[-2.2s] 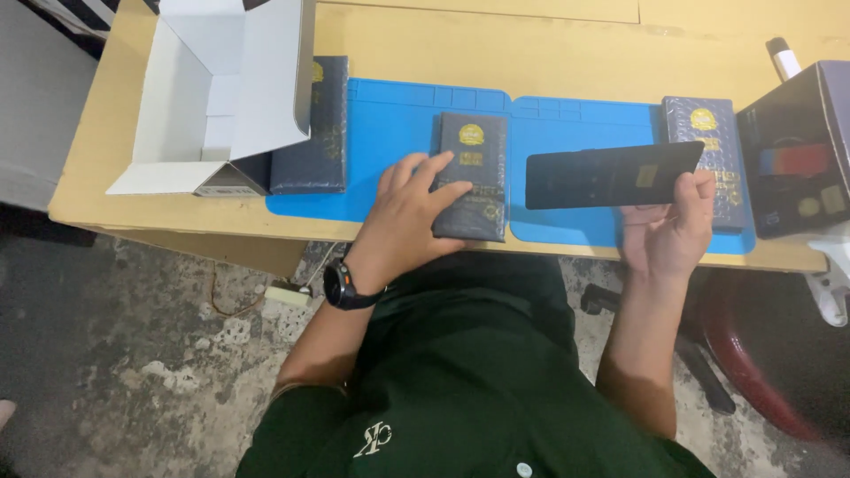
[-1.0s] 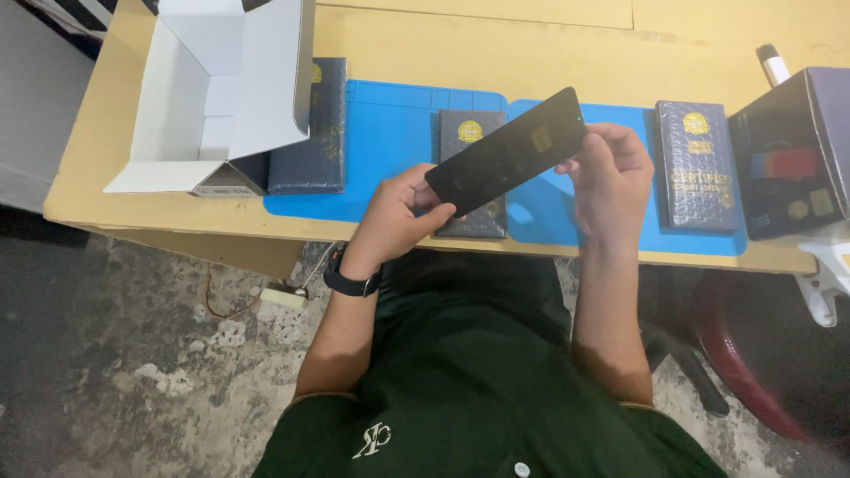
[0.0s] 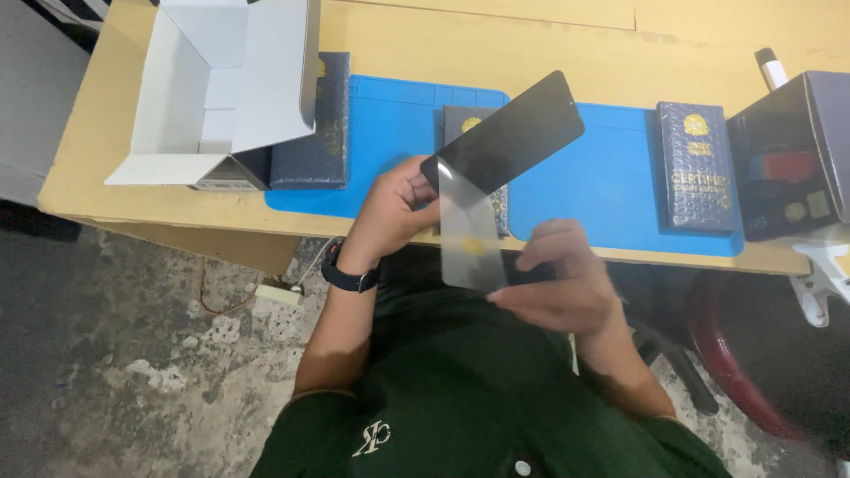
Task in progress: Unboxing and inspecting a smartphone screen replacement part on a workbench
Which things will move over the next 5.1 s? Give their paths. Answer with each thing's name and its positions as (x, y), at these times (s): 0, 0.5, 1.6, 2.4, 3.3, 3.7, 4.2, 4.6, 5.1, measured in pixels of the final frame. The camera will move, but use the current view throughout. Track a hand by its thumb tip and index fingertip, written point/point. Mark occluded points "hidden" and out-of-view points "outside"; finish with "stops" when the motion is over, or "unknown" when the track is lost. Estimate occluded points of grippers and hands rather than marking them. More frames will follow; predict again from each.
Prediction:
smartphone replacement screen with orange flex cable: (505, 139) (514, 158) (496, 162) (500, 162) (502, 165) (503, 162) (514, 162) (511, 161) (504, 154)
clear protective film with yellow label: (469, 228) (519, 212) (489, 213) (495, 213) (514, 189) (503, 164) (514, 163) (511, 166) (509, 169)
left hand: (459, 205)/(458, 169) (450, 203)/(454, 155) (413, 179)/(407, 133) (418, 178)/(414, 132) (422, 181)/(417, 134) (429, 185)/(420, 137) (445, 200)/(434, 144) (444, 194)/(431, 140) (436, 189)/(423, 137)
right hand: (504, 304)/(498, 302) (608, 227)/(603, 227) (566, 231)/(566, 231) (567, 236)/(569, 235) (607, 199)/(599, 172) (576, 194)/(578, 170) (591, 184)/(596, 178) (580, 189)/(581, 196) (580, 199)/(581, 207)

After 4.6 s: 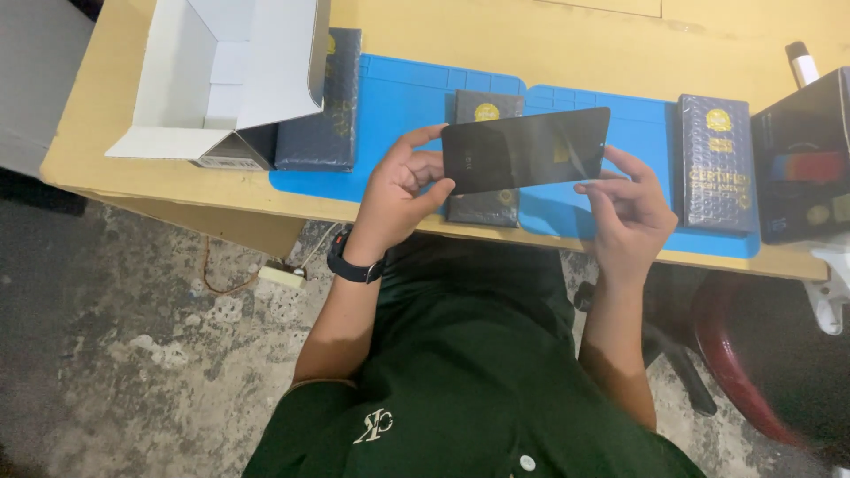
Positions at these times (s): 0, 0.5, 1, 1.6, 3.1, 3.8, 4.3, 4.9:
smartphone replacement screen with orange flex cable: (525, 151) (518, 143) (510, 141) (512, 145) (510, 177) (517, 195) (520, 200) (523, 200)
clear protective film with yellow label: (525, 157) (522, 159) (508, 199) (509, 197) (510, 179) (518, 186) (522, 184) (526, 188)
left hand: (454, 182)/(443, 126) (446, 177)/(436, 123) (429, 163)/(416, 108) (426, 164)/(420, 118) (432, 169)/(446, 135) (436, 162)/(450, 162) (444, 166)/(456, 168) (452, 175)/(462, 170)
right hand: (595, 184)/(595, 191) (594, 193)/(595, 202) (581, 203)/(583, 209) (586, 206)/(588, 211) (587, 210)/(589, 210) (608, 194)/(603, 197) (615, 189)/(613, 194) (615, 186)/(615, 195)

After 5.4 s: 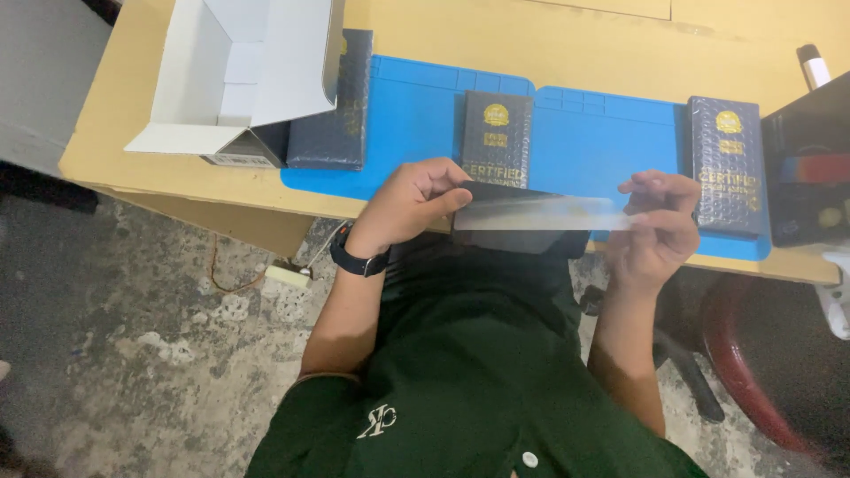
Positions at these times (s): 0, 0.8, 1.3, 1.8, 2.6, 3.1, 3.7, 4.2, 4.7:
smartphone replacement screen with orange flex cable: (523, 218) (516, 129) (518, 129) (506, 112) (512, 142) (490, 116) (471, 122) (495, 135) (493, 133)
clear protective film with yellow label: (538, 214) (516, 129) (518, 129) (506, 112) (512, 142) hidden hidden hidden hidden
left hand: (471, 192)/(466, 197) (454, 178)/(445, 160) (452, 178)/(440, 165) (465, 195)/(461, 151) (463, 191)/(454, 134) (495, 175)/(497, 117) (439, 165)/(457, 117) (460, 178)/(478, 133) (463, 178)/(488, 133)
right hand: (640, 216)/(633, 224) (481, 254)/(481, 172) (605, 156)/(619, 104) (486, 189)/(481, 166) (512, 180)/(500, 183) (472, 203)/(501, 131) (504, 183)/(498, 156) (500, 174)/(502, 176) (482, 200)/(489, 199)

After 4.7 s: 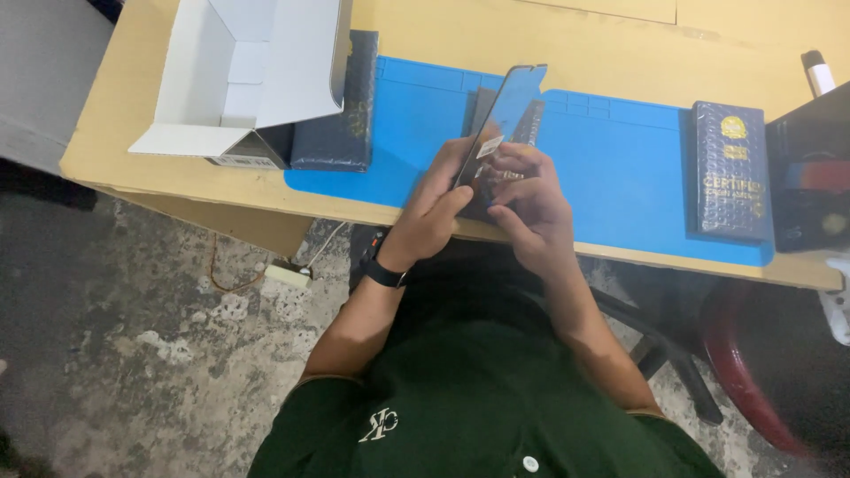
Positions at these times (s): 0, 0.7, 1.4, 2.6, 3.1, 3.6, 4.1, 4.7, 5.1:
smartphone replacement screen with orange flex cable: (501, 137) (427, 107) (430, 113) (424, 102) (469, 117) (472, 120) (475, 121) (464, 113) (450, 105)
left hand: (470, 181)/(495, 137) (435, 199)/(427, 111) (426, 200)/(430, 116) (446, 186)/(415, 105) (470, 193)/(457, 115) (471, 195)/(461, 120) (471, 195)/(469, 117) (472, 185)/(457, 111) (467, 176)/(446, 110)
right hand: (488, 203)/(496, 203) (499, 266)/(488, 275) (469, 230)/(453, 212) (513, 240)/(496, 215) (493, 220)/(498, 190) (495, 217)/(497, 193) (525, 210)/(507, 210) (515, 204)/(514, 170) (453, 216)/(498, 139)

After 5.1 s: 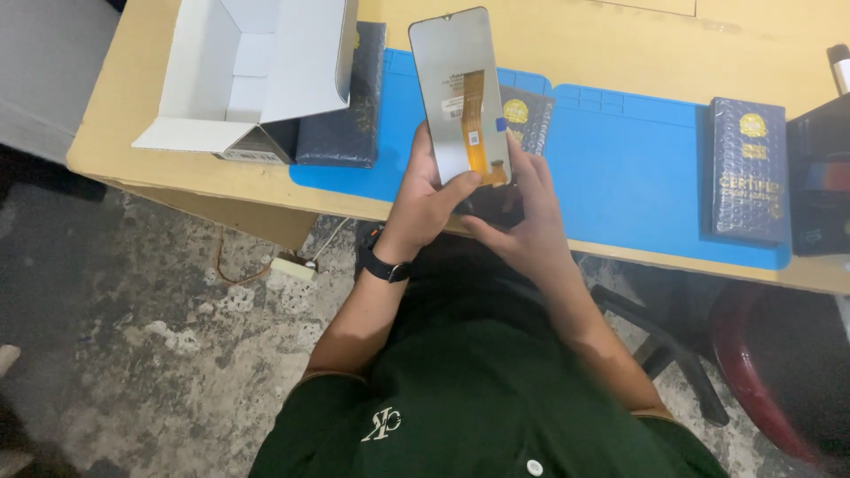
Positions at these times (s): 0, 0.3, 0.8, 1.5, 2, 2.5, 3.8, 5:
smartphone replacement screen with orange flex cable: (460, 101) (460, 108) (470, 110) (488, 143) (511, 164) (511, 171) (513, 178) (511, 145)
left hand: (476, 174)/(455, 106) (494, 190)/(459, 114) (493, 188)/(458, 96) (499, 224)/(508, 185) (503, 241)/(498, 138) (494, 238)/(507, 148) (497, 246)/(515, 160) (513, 218)/(494, 125)
right hand: (460, 215)/(508, 136) (460, 205)/(523, 131) (500, 198)/(523, 157) (505, 232)/(505, 235) (543, 177)/(541, 180) (569, 112)/(562, 113) (587, 128)/(528, 89) (520, 171)/(564, 105)

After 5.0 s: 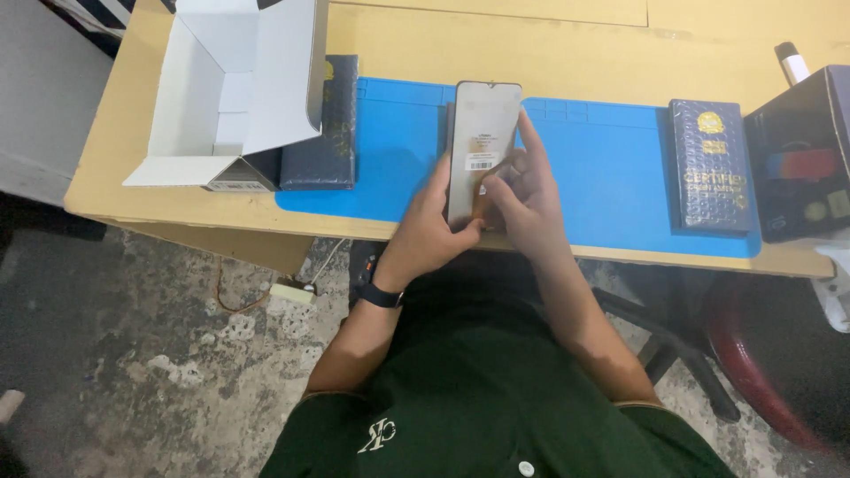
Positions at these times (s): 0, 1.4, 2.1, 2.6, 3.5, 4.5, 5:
smartphone replacement screen with orange flex cable: (481, 155) (503, 180) (474, 201) (462, 218) (464, 223) (545, 174) (541, 174)
left hand: (489, 223)/(463, 137) (503, 259)/(523, 254) (496, 253)/(503, 243) (441, 214)/(439, 201) (427, 215)/(430, 211) (473, 208)/(491, 199) (477, 213)/(494, 206)
right hand: (493, 179)/(527, 115) (509, 187)/(510, 131) (485, 216)/(480, 147) (480, 231)/(462, 162) (481, 234)/(467, 165) (539, 182)/(547, 133) (540, 179)/(538, 133)

